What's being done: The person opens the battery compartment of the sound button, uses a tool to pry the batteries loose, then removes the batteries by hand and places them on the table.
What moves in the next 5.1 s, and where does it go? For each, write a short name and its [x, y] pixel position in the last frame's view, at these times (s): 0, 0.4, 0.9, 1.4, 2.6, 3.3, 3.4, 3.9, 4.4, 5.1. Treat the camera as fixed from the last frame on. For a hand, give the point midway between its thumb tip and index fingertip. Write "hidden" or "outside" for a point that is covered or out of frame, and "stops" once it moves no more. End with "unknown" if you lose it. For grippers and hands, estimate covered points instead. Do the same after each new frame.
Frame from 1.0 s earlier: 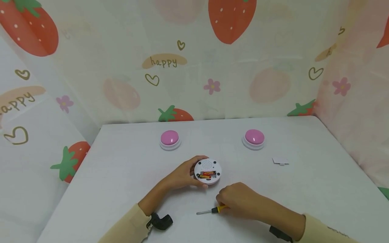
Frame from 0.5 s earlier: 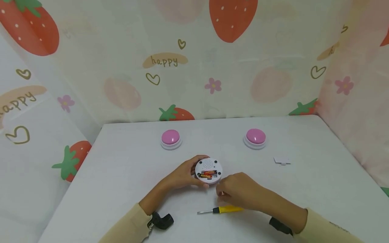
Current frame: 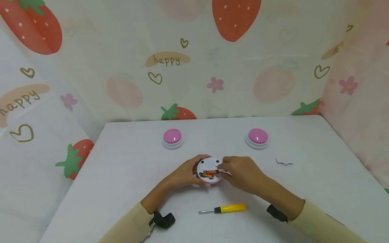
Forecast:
red and black battery: [211, 172] [211, 172] [214, 170] [234, 161] [256, 157] [258, 158] stops
right hand: [215, 171] [212, 170] [215, 168] [233, 160] [253, 157] [256, 157] [256, 157] [258, 158] [258, 158] [243, 159]

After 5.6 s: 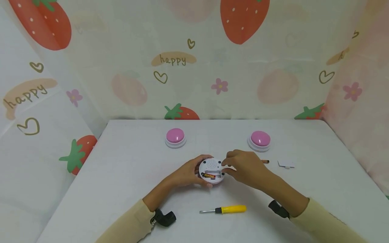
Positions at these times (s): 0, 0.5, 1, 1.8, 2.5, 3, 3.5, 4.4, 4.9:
red and black battery: [209, 175] [209, 175] [205, 174] [221, 168] [254, 168] [265, 167] stops
right hand: [219, 167] [205, 172] [203, 173] [216, 168] [248, 168] [257, 167] [257, 166] [224, 168] [218, 168]

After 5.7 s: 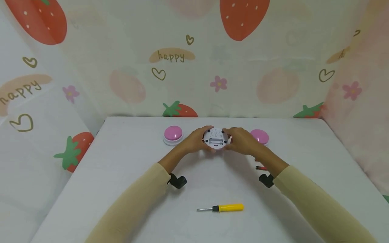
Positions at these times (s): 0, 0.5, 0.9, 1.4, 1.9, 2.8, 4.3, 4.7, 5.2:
pink and white sound button: [260, 137] [260, 137] [260, 137] [260, 137] [258, 138] [256, 137] [221, 161] [218, 162] [219, 172]
left hand: [211, 137] [209, 136] [211, 133] [234, 130] [250, 140] [242, 137] [212, 158] [209, 160] [206, 169]
right hand: [218, 139] [217, 137] [225, 135] [250, 130] [251, 136] [248, 133] [218, 151] [216, 153] [217, 161]

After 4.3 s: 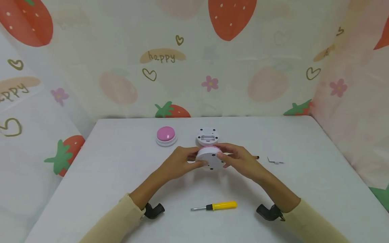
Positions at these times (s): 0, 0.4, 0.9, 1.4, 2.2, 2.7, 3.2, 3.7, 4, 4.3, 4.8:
pink and white sound button: [210, 158] [208, 160] [210, 169] [209, 169] [209, 167] [207, 167] stops
left hand: [204, 157] [201, 159] [199, 168] [198, 174] [196, 164] [201, 165] [203, 165] stops
right hand: [210, 149] [209, 152] [209, 159] [210, 158] [210, 158] [210, 159] [206, 168] [206, 170] [205, 172] [209, 175] [209, 176]

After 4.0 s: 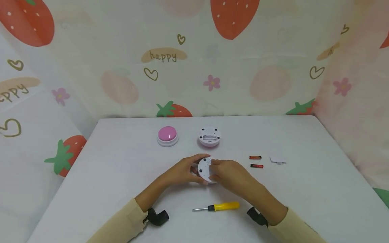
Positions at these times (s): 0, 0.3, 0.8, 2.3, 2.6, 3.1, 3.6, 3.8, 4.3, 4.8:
white plastic battery cover: [208, 175] [208, 175] [207, 175] [207, 174] [207, 174] [207, 174] [207, 173] [207, 173] [209, 167] [255, 165]
right hand: [207, 173] [211, 175] [211, 177] [207, 174] [207, 173] [208, 171] [210, 168] [212, 169] [215, 172] [250, 165]

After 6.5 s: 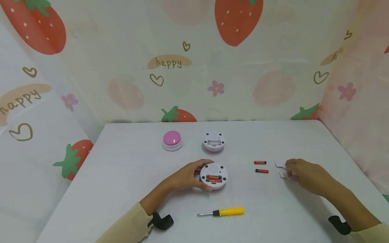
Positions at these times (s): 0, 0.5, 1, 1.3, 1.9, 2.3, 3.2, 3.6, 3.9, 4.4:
yellow-handled screwdriver: [221, 213] [221, 213] [221, 213] [221, 213] [221, 213] [221, 213] [221, 212] [224, 200] [231, 177] [238, 164]
right hand: [281, 175] [273, 172] [238, 172] [221, 173] [215, 172] [217, 171] [222, 206] [224, 196] [230, 177] [235, 162]

